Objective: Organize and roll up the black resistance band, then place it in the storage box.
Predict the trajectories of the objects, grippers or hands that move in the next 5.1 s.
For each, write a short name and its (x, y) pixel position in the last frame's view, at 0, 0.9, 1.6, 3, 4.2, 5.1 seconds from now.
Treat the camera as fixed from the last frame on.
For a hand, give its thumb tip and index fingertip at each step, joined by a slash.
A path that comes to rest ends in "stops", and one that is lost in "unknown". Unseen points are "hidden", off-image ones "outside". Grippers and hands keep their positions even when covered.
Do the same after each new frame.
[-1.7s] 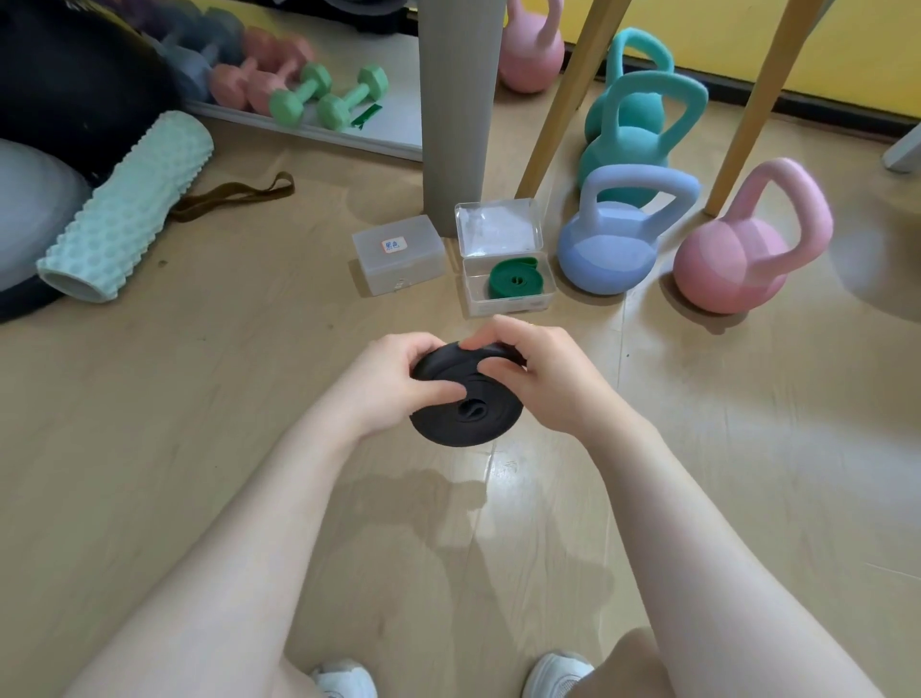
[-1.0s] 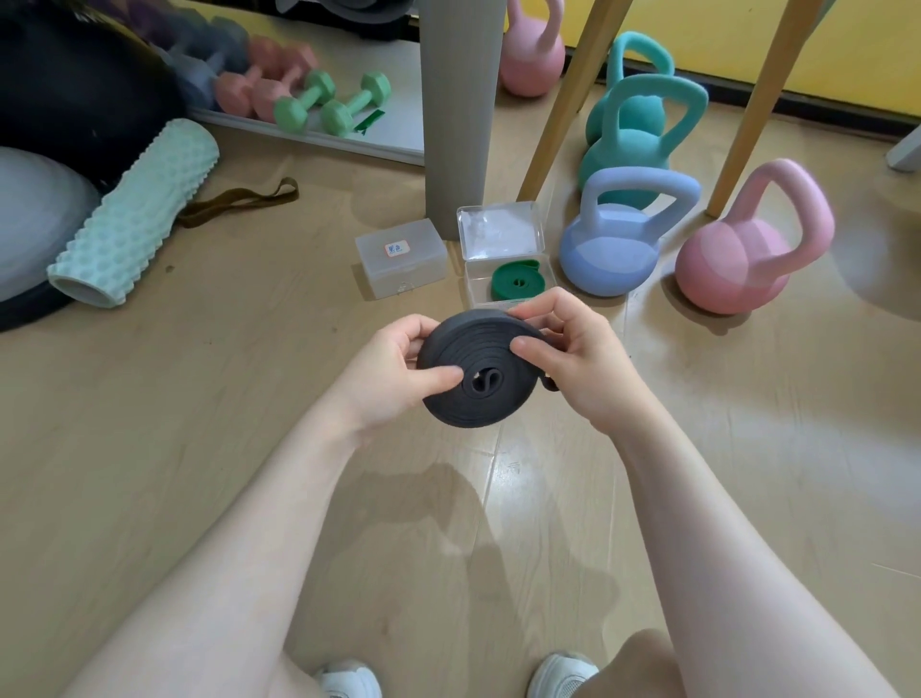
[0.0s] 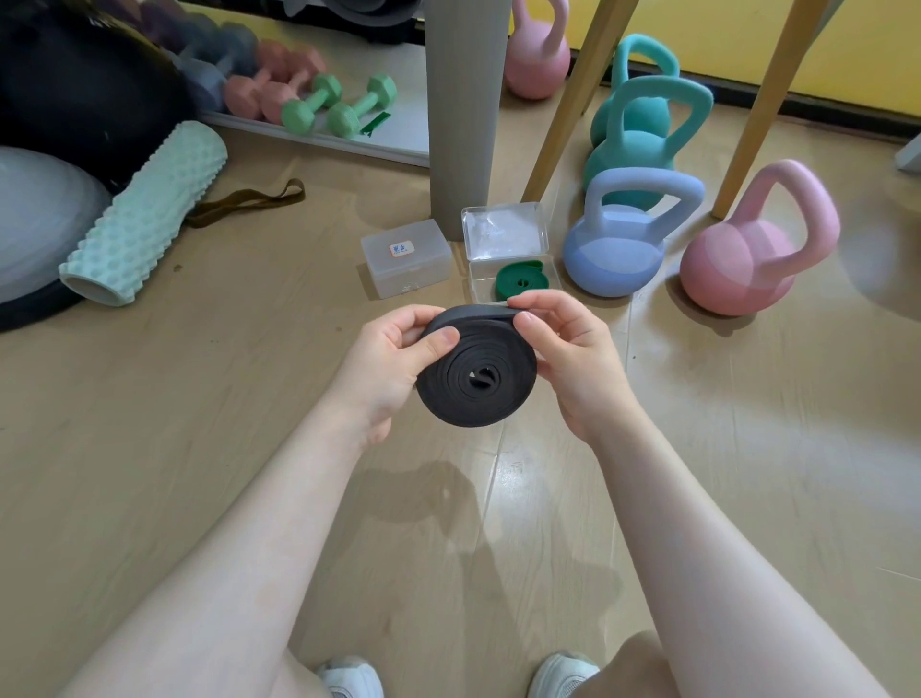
black resistance band: (476, 367) (456, 337) (399, 267) (393, 295) (371, 291) (403, 309)
frosted plastic box with label: (406, 258) (406, 258) (406, 258) (405, 250) (377, 244) (389, 250)
left hand: (454, 327)/(460, 315) (438, 302)/(440, 292) (396, 248)/(403, 191) (380, 288)/(366, 274) (358, 284)/(347, 266) (392, 296)/(385, 284)
right hand: (512, 315)/(507, 306) (488, 313)/(483, 292) (411, 230)/(398, 211) (429, 272)/(416, 254) (385, 227)/(387, 228) (402, 260)/(398, 227)

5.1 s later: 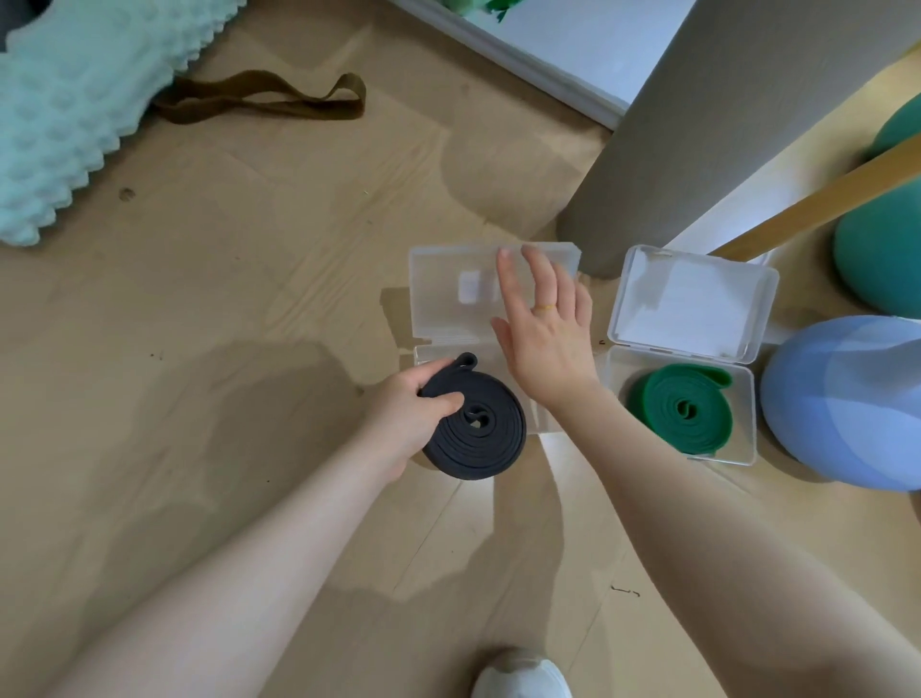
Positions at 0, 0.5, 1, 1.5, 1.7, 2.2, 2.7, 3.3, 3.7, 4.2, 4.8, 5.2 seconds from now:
black resistance band: (473, 422) (476, 423) (508, 431) (497, 399) (496, 390) (502, 387) (506, 377) (507, 380) (509, 383) (511, 401) (511, 401) hidden
frosted plastic box with label: (486, 338) (500, 334) (500, 334) (500, 334) (500, 334) (500, 334) (500, 334) (500, 334) (500, 334) (500, 334) (508, 374) (498, 374)
left hand: (462, 396)/(455, 354) (464, 394)/(463, 353) (490, 385)/(477, 349) (468, 429)/(448, 387) (454, 431)/(444, 406) (442, 435)/(446, 412) (450, 423)/(443, 402) (457, 432)/(454, 407) (460, 423)/(453, 413) (442, 330)/(400, 288) (453, 365)/(459, 347) (457, 417)/(478, 369)
right hand: (498, 319)/(510, 257) (476, 396)/(484, 334) (491, 478)/(484, 355) (461, 444)/(496, 361) (461, 432)/(501, 355) (460, 418)/(500, 352) (516, 398)/(506, 370) (525, 403)/(514, 398) (527, 395)/(510, 391) (562, 312)/(591, 273) (588, 316)/(543, 334) (538, 404)/(502, 373)

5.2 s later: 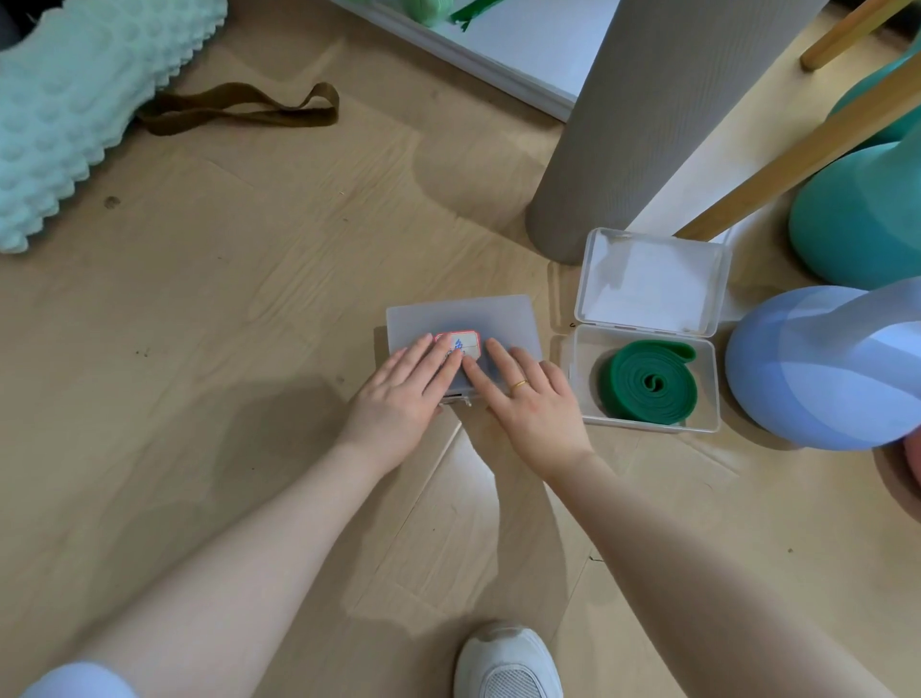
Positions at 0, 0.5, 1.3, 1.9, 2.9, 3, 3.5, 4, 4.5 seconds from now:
frosted plastic box with label: (463, 347) (452, 346) (453, 343) (460, 345) (465, 323) (465, 314) stops
clear plastic box with white lid and green band: (648, 331) (648, 331) (648, 331) (648, 331) (648, 331) (648, 331) (648, 331) (636, 333) (641, 358)
left hand: (433, 398)/(450, 350) (434, 396)/(447, 351) (430, 394)/(441, 326) (426, 397)/(447, 333) (433, 379)/(475, 344) (426, 389)/(468, 346) (523, 366)/(510, 305) (601, 292)/(578, 266) (620, 299)/(627, 245)
right hand: (508, 380)/(473, 352) (470, 391)/(487, 319) (465, 396)/(473, 315) (476, 379)/(471, 336) (564, 421)/(584, 363) (567, 414)/(583, 359) (607, 340)/(627, 298) (675, 318)/(712, 291) (774, 332)/(728, 321)

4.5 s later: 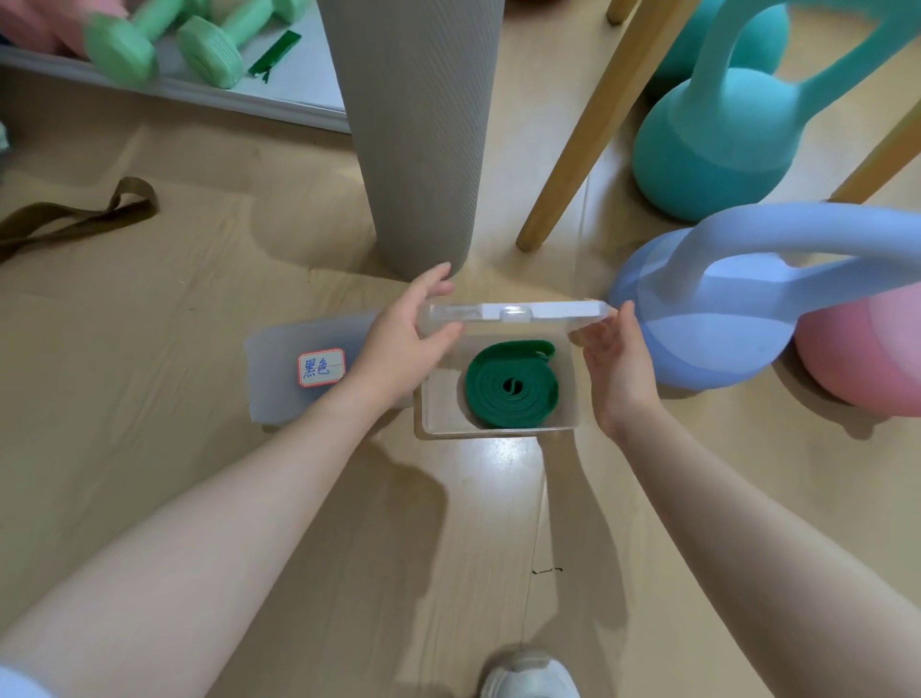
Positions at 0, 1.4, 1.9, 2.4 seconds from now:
frosted plastic box with label: (324, 368) (324, 368) (330, 367) (341, 337)
clear plastic box with white lid and green band: (504, 367) (502, 379) (501, 371) (493, 330)
left hand: (459, 318)/(450, 261) (445, 415)/(464, 369) (361, 400)/(363, 338) (363, 362)/(376, 311)
right hand: (617, 302)/(574, 305) (517, 433)/(500, 381) (473, 414)/(493, 349) (462, 367)/(466, 312)

